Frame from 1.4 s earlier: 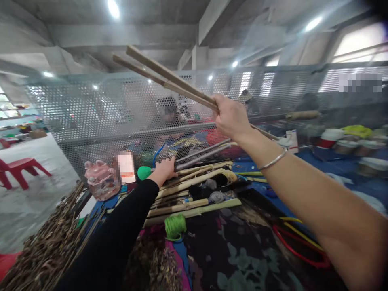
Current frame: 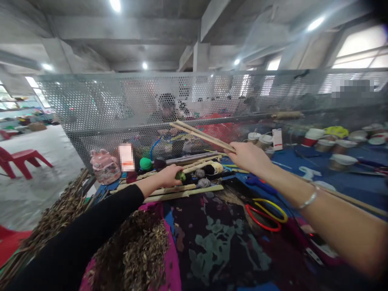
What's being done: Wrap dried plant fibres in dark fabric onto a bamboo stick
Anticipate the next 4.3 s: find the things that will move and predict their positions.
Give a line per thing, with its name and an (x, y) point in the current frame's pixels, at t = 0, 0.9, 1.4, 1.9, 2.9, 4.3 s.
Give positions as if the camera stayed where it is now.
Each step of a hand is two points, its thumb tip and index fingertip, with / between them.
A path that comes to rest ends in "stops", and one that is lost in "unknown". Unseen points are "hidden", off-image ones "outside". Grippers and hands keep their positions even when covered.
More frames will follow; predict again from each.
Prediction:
light green twine spool: (181, 176) (188, 176) (192, 175) stops
pair of long bamboo sticks: (239, 154) (214, 159) (217, 154) (231, 149) (214, 158) (202, 180)
left hand: (179, 184)/(183, 171) (198, 173)/(194, 164) (171, 195)/(169, 189) unknown
right hand: (227, 150)/(231, 153) (203, 162)/(204, 158) (207, 154)/(206, 153) (220, 148)/(221, 150) (200, 159)/(208, 159) (184, 187)/(189, 182)

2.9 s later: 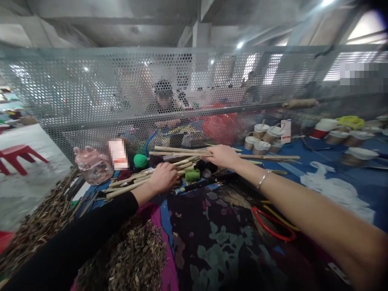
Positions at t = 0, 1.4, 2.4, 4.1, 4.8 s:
pair of long bamboo sticks: (218, 154) (204, 180) (177, 192) (175, 196) (175, 196)
magenta cloth with dried plant clippings: (127, 257) (127, 257) (127, 257) (127, 257) (115, 284)
right hand: (202, 157)/(210, 156) (183, 189)/(189, 181) (159, 189)/(162, 187) (136, 167)/(136, 158) outside

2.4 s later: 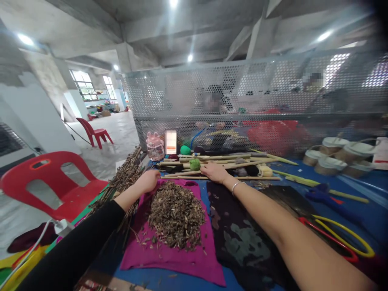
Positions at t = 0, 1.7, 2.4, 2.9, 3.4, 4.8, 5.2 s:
red and yellow scissors: (312, 222) (312, 222) (312, 222) (312, 222) (302, 224) (194, 244) (195, 248)
right hand: (202, 173)/(204, 173) (186, 152)/(186, 146) (195, 257)/(193, 243) outside/(186, 281) (312, 228)/(304, 220) (180, 268)/(189, 237) (179, 272)/(188, 241)

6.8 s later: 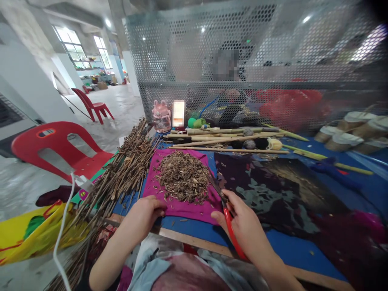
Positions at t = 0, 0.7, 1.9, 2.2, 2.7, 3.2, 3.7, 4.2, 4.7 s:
red and yellow scissors: (225, 204) (226, 203) (209, 203) (207, 205) (239, 200) (230, 200) (208, 193) (208, 193) (204, 197)
left hand: (162, 208)/(166, 214) (159, 216)/(165, 223) (192, 188)/(183, 190) (187, 187)/(180, 188) (196, 180)/(197, 184) (192, 171)/(191, 172) (195, 175)/(194, 176) (192, 178)/(193, 182) (191, 183)/(190, 186)
right hand: (214, 209)/(220, 192) (213, 209)/(220, 191) (196, 216)/(201, 195) (196, 214)/(199, 200) (219, 201)/(222, 191) (212, 203)/(215, 190) (191, 198)/(201, 180) (192, 199)/(199, 187) (190, 201)/(199, 193)

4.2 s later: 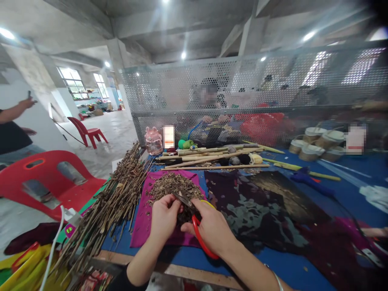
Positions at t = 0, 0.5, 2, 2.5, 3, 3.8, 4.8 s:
red and yellow scissors: (194, 214) (191, 218) (243, 216) (282, 186) (290, 184) (294, 188) (298, 177)
left hand: (181, 200)/(183, 204) (181, 206)/(180, 208) (194, 28)/(181, 18) unknown
right hand: (182, 223)/(189, 209) (181, 225)/(190, 215) (229, 220)/(232, 208) (287, 187)/(290, 186) (297, 189)/(295, 183) (301, 190)/(303, 184) (300, 185)/(301, 177)

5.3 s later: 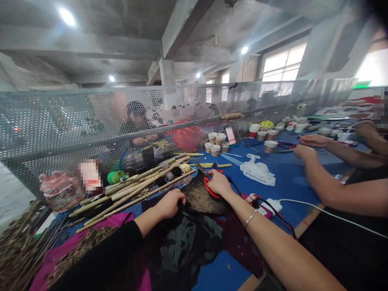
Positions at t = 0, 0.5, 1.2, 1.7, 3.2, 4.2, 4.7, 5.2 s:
red and yellow scissors: (207, 178) (193, 189) (202, 181) (204, 189) (213, 204) stops
magenta cloth with dried plant clippings: (85, 252) (85, 252) (85, 252) (85, 252) (94, 285) outside (82, 288) outside
dark camouflage fabric: (185, 241) (185, 241) (185, 241) (176, 241) (172, 233) stops
black fabric with fibre dust: (203, 198) (186, 209) (197, 196) (204, 192) stops
left hand: (176, 207)/(184, 208) (162, 219)/(173, 220) (185, 208)/(188, 204) (163, 200)/(163, 197) (53, 264)/(51, 259) unknown
right hand: (209, 184)/(208, 176) (190, 193)/(193, 189) (206, 184)/(203, 178) (207, 190)/(208, 186) outside outside outside outside

